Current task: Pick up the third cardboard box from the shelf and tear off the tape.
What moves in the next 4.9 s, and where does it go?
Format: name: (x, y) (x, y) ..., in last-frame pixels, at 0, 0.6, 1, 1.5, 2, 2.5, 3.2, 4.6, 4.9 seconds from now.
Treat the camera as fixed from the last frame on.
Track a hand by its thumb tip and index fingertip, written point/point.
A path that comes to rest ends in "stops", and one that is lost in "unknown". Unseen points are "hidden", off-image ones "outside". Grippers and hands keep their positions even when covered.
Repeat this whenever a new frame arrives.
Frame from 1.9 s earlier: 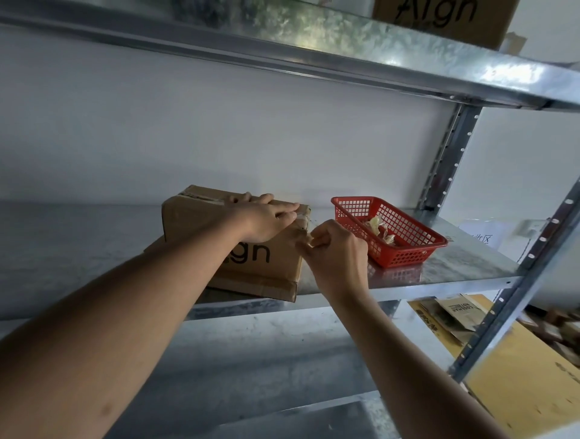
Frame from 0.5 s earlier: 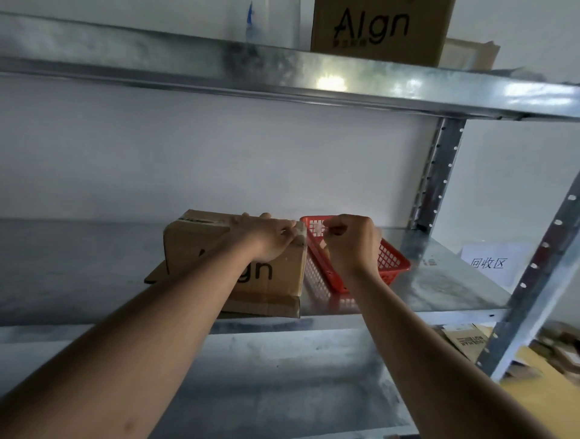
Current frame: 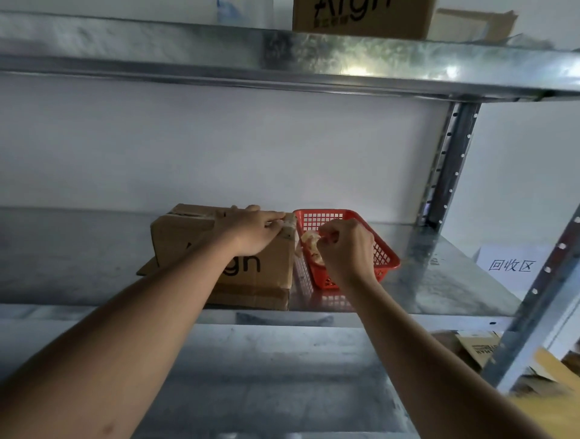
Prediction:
brown Algn cardboard box: (227, 257) (212, 257) (205, 253) (203, 254) (201, 254) (202, 255) (200, 255) (180, 259) (166, 248)
strip of clear packing tape: (286, 224) (263, 229) (257, 227) (255, 230) (253, 231) (252, 231) (245, 217) (236, 236) (238, 234)
left hand: (283, 219)/(285, 212) (253, 219)/(250, 213) (237, 219)/(245, 212) (232, 222)/(243, 212) (230, 223)/(243, 213) (231, 222)/(243, 213) (202, 213)/(220, 215) (180, 205)/(192, 211) (171, 205)/(162, 221)
right hand: (326, 240)/(319, 234) (251, 239)/(263, 239) (261, 220)/(261, 220) (266, 236)/(260, 232) (263, 234)/(263, 230) (268, 235)/(262, 230) (264, 215)/(263, 214) (190, 223)/(203, 245) (177, 241)/(179, 262)

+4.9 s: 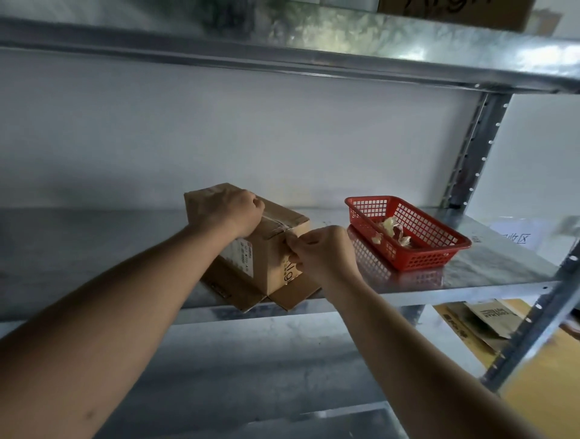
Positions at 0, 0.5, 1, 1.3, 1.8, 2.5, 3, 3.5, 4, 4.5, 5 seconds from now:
strip of clear packing tape: (279, 225) (280, 226) (277, 222) (281, 222) (282, 220) (275, 212) (272, 211) (260, 202) (254, 214) (250, 216) (254, 214)
left hand: (254, 198)/(245, 215) (254, 196)/(246, 214) (265, 204)/(254, 215) (283, 220)/(280, 200) unknown
right hand: (287, 234)/(291, 255) (295, 237)/(289, 246) (296, 219)/(298, 202) (288, 221)/(282, 215) (294, 208)/(284, 211) (276, 200)/(270, 202) (296, 199)/(290, 202) (277, 182)/(278, 178) (260, 202)/(253, 199) (262, 213)/(247, 207) (264, 222)/(249, 212)

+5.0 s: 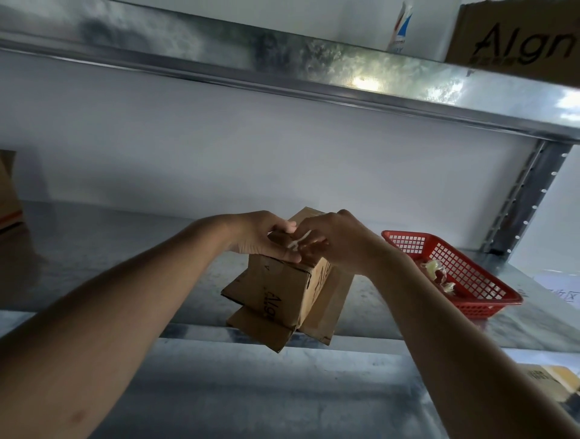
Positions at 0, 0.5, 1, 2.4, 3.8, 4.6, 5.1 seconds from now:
left hand: (302, 260)/(301, 239) (298, 261)/(297, 235) (294, 265)/(301, 249) (293, 264)/(295, 250) (310, 263)/(293, 226) (295, 283)/(293, 247) (285, 278)/(286, 230)
right hand: (306, 250)/(293, 238) (300, 242)/(289, 239) (284, 245)/(273, 243) (287, 249)/(283, 243) (312, 242)/(295, 237) (300, 242)/(292, 234) (296, 261)/(289, 248)

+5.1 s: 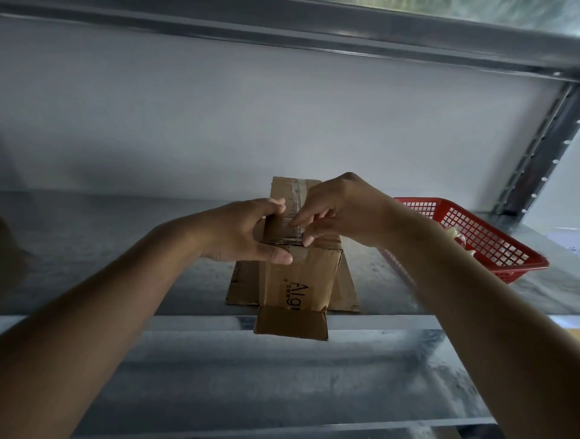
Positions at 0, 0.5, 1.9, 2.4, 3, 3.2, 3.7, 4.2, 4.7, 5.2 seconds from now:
strip of clear packing tape: (295, 226) (289, 228) (285, 230) (282, 232) (283, 229) (282, 228) (276, 234) (280, 229) (291, 223) (298, 215)
left hand: (291, 259)/(287, 204) (284, 260)/(287, 206) (283, 230)/(292, 202) (285, 227)/(292, 202) (278, 229)/(290, 200) (280, 228)/(289, 200) (281, 218)/(287, 208) (279, 211)/(285, 197) (280, 216)/(290, 198) (291, 225)/(293, 196)
right hand: (302, 239)/(292, 224) (300, 228)/(295, 225) (296, 226)/(285, 226) (285, 232)/(276, 229) (282, 232)/(281, 233) (281, 232)/(283, 232) (285, 231)/(274, 228) (283, 224)/(277, 224) (298, 224)/(295, 210) (316, 211)/(301, 205)

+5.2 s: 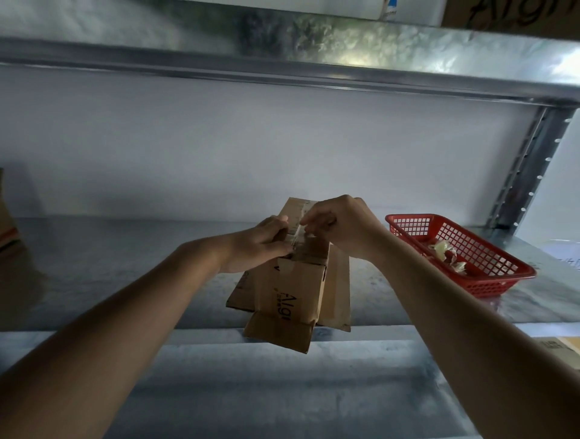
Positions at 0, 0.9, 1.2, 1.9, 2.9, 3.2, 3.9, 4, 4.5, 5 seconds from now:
brown Algn cardboard box: (292, 272) (289, 272) (287, 271) (292, 267) (345, 260) (350, 261) (320, 257) (324, 259) (321, 260) (316, 260)
strip of clear packing tape: (298, 233) hidden hidden (300, 226) (433, 246) (426, 262) stops
left hand: (292, 243)/(293, 216) (274, 247)/(290, 242) (275, 243)/(292, 226) (314, 243)/(298, 219) (364, 248)/(349, 213) (370, 247)/(352, 215) (321, 238)/(337, 225) (347, 223)/(335, 230) (366, 229)/(343, 219) (361, 232)/(343, 227)
right hand: (315, 229)/(301, 224) (295, 238)/(278, 237) (296, 234)/(281, 236) (308, 222)/(311, 209) (436, 242)/(431, 238) (434, 235)/(433, 227) (380, 238)/(372, 226) (379, 238)/(371, 228) (381, 230)/(372, 231) (372, 226)/(369, 224)

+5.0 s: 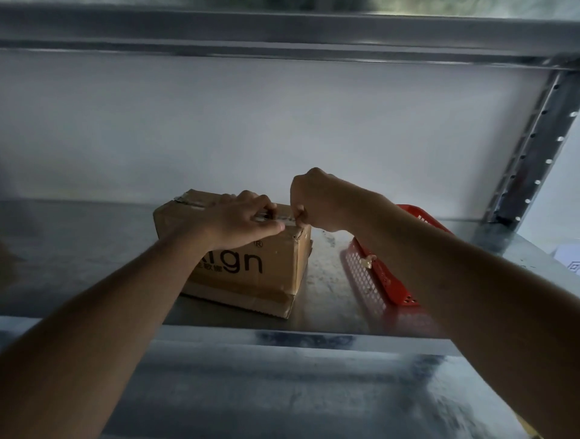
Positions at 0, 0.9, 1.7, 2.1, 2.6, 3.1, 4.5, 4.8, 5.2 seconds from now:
right hand: (301, 216)/(301, 214) (298, 227)/(300, 221) (316, 233)/(310, 227) (318, 230)/(308, 229) (314, 227)/(307, 228) (320, 222)/(313, 234) (304, 219)/(305, 217) (298, 230)/(303, 223) (306, 224)/(305, 222)

